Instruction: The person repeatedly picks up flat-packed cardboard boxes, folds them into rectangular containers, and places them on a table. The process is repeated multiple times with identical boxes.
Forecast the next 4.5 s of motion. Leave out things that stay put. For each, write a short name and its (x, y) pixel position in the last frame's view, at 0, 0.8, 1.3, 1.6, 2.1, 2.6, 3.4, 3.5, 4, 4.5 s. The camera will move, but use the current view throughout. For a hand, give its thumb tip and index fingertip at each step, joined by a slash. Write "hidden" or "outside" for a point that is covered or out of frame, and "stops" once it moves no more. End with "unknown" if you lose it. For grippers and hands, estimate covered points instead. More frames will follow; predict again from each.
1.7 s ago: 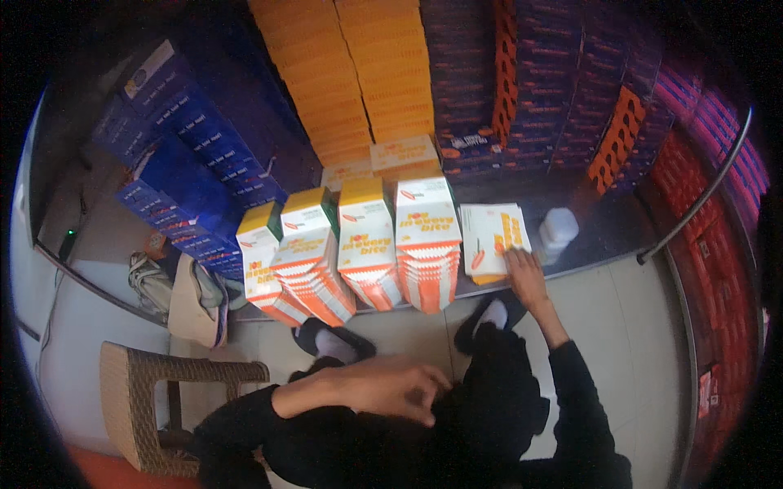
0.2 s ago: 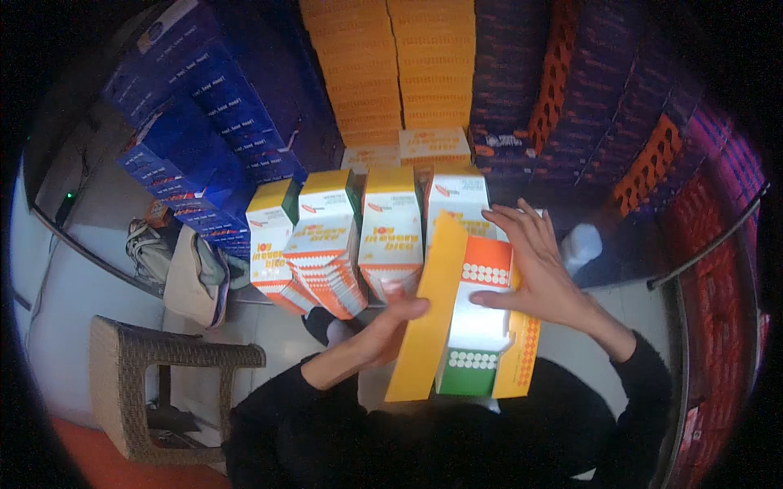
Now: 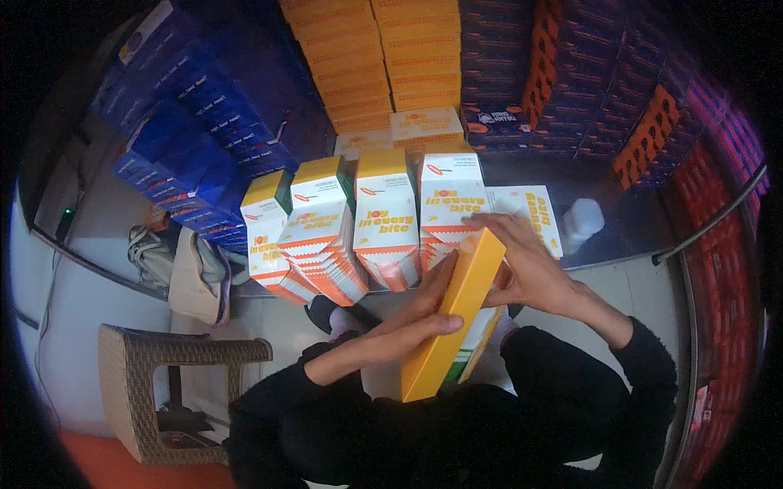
yellow and white cardboard food box: (456, 314) (475, 324) (448, 298) (457, 302) (464, 312) (465, 255) (478, 259) (469, 267) (477, 280) (479, 301)
left hand: (457, 317)/(453, 258) (390, 263)/(417, 257) (378, 278)/(360, 223) (360, 291)/(372, 247) (363, 290)/(384, 259) (429, 306)/(390, 248) (414, 282)/(381, 220) (411, 272)/(379, 222) (390, 259)/(390, 231) (413, 292)/(410, 256)
right hand: (477, 298)/(475, 220) (533, 265)/(530, 226) (538, 271)/(522, 215) (551, 272)/(529, 223) (556, 265)/(534, 224) (545, 254)/(564, 189) (542, 245)/(551, 200) (532, 244)/(542, 201) (542, 253)/(550, 211) (540, 257)/(541, 248)

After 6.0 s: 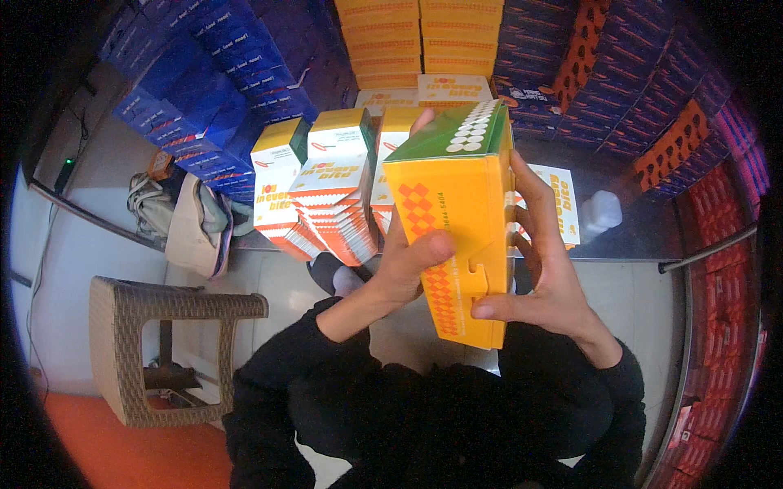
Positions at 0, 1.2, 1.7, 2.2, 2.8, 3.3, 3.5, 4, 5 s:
yellow and white cardboard food box: (458, 226) (488, 224) (493, 324) (457, 325) (349, 57) (363, 80) (362, 78) (376, 89) (388, 87)
left hand: (445, 235)/(430, 130) (433, 176)/(471, 187) (494, 261)/(501, 286) (462, 247)/(489, 272) (405, 328)/(451, 328) (425, 337)/(445, 339) (427, 337)/(446, 340) (428, 339)/(446, 336) (479, 313)/(489, 301)
right hand: (470, 309)/(516, 157) (497, 275)/(491, 207) (537, 353)/(501, 334) (518, 328)/(467, 284) (383, 90)/(391, 54) (401, 103)/(390, 70) (404, 102)/(389, 68) (402, 109)/(384, 89) (551, 266)/(543, 238)

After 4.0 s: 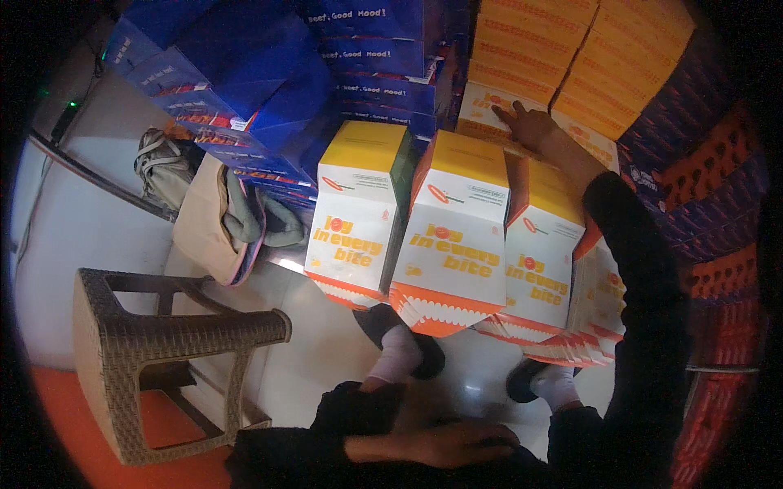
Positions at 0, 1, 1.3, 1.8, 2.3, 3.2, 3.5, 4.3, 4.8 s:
yellow and white cardboard food box: (499, 112) (531, 129) stops
yellow and white cardboard food box: (633, 315) (620, 315) (656, 351) (672, 423) (616, 421) (561, 444) (597, 423) (594, 446) (624, 419)
left hand: (502, 455)/(511, 443) (557, 440)/(567, 426) (588, 440)/(617, 413) (605, 434)/(655, 353) (573, 407)/(586, 368) (550, 420)/(527, 404) (568, 384)/(559, 328) (521, 411)/(554, 376) (571, 407)/(560, 302)
right hand: (511, 141)/(495, 108) (604, 364)/(609, 337) (666, 373)/(675, 353) (710, 418)/(716, 375) (689, 385)/(688, 363) (633, 403)/(651, 353) (656, 387)/(684, 339) (656, 418)/(678, 368) (662, 409)/(696, 356)

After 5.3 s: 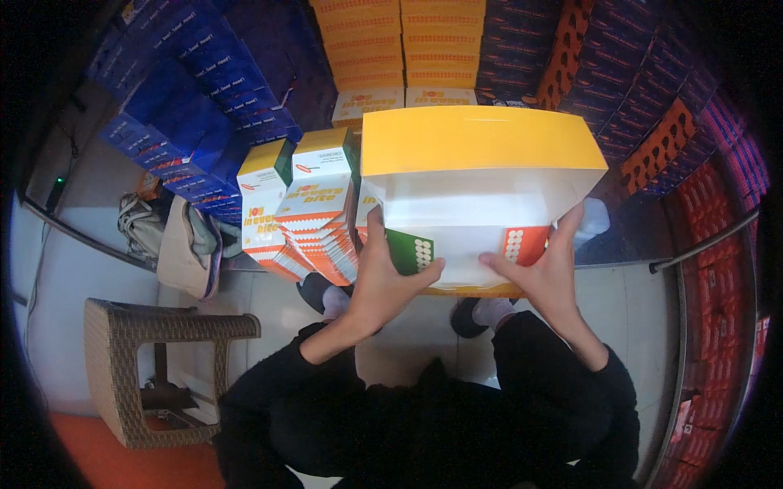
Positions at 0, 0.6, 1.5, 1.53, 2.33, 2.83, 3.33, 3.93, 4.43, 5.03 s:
yellow and white cardboard food box: (475, 202) (485, 260) (481, 304) (481, 304) (447, 276) (420, 245) (406, 243) (462, 241) (436, 295) (316, 58)
left hand: (439, 262)/(395, 209) (420, 253)/(387, 197) (390, 262)/(405, 241) (393, 266)/(408, 243) (408, 241)/(410, 215) (418, 263)/(397, 163) (400, 233)/(395, 158) (410, 197)/(437, 203) (417, 234)/(432, 254) (376, 270)/(424, 300)
right hand: (493, 251)/(575, 171) (545, 232)/(552, 208) (549, 272)/(543, 250) (548, 271)/(542, 251) (476, 323)/(462, 243) (446, 321)/(475, 197) (416, 329)/(456, 195) (462, 306)/(475, 232) (485, 330)/(458, 303) (471, 89)/(450, 35)

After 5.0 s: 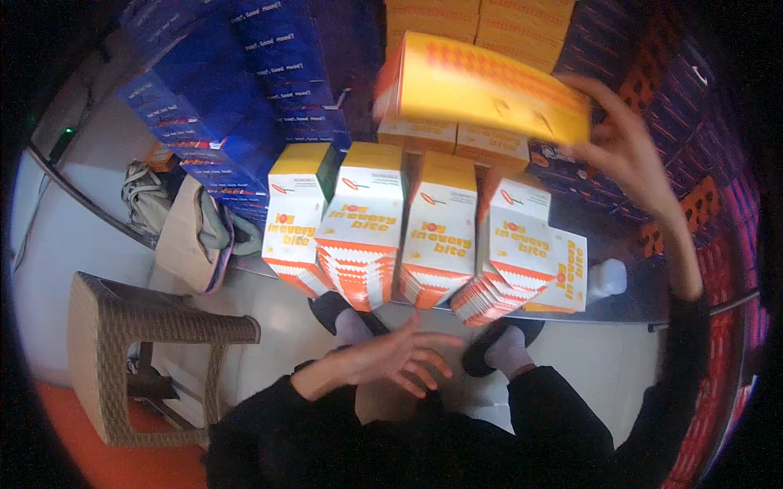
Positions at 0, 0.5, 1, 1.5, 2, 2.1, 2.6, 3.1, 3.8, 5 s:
yellow and white cardboard food box: (483, 92) (417, 112) stops
yellow and white cardboard food box: (562, 271) (562, 271) (562, 271) (562, 271) (562, 271) (567, 272) (703, 402) (582, 422) (575, 447) (556, 435)
left hand: (423, 316)/(458, 347) (431, 362)/(454, 375) (441, 368)/(458, 375) (442, 371)/(459, 371) (474, 367)/(467, 386) (486, 369)/(482, 383) (536, 377)/(549, 295) (467, 380)/(473, 330) (490, 404)/(489, 354) (409, 324)/(436, 285)
right hand: (562, 152)/(557, 90) (456, 134)/(442, 114) (465, 126)/(446, 113) (473, 120)/(458, 97) (555, 314)/(562, 267) (553, 320)/(554, 285) (600, 347)/(607, 315) (579, 317)/(567, 307) (521, 361)/(535, 299) (583, 355)/(584, 302)

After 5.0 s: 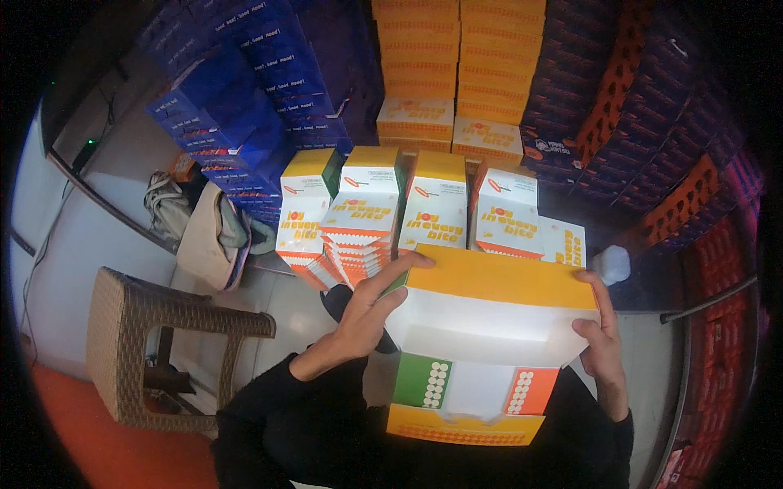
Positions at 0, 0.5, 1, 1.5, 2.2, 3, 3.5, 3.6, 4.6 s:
yellow and white cardboard food box: (483, 342) (485, 327) (522, 257) (541, 264) (509, 308) (516, 319) (514, 283) (507, 279) (478, 269)
left hand: (398, 295)/(422, 260) (415, 284)/(415, 238) (450, 303)/(421, 243) (446, 282)/(425, 238) (382, 244)/(399, 233) (466, 313)/(460, 276) (424, 274)/(452, 209) (473, 319)/(455, 197) (455, 272)/(432, 233)
right hand: (574, 329)/(572, 277) (567, 320)/(565, 270) (545, 299)/(624, 238) (567, 292)/(595, 254) (569, 288)/(583, 254) (575, 299)/(588, 269) (496, 339)/(529, 246) (491, 330)/(535, 235) (428, 339)/(501, 234)

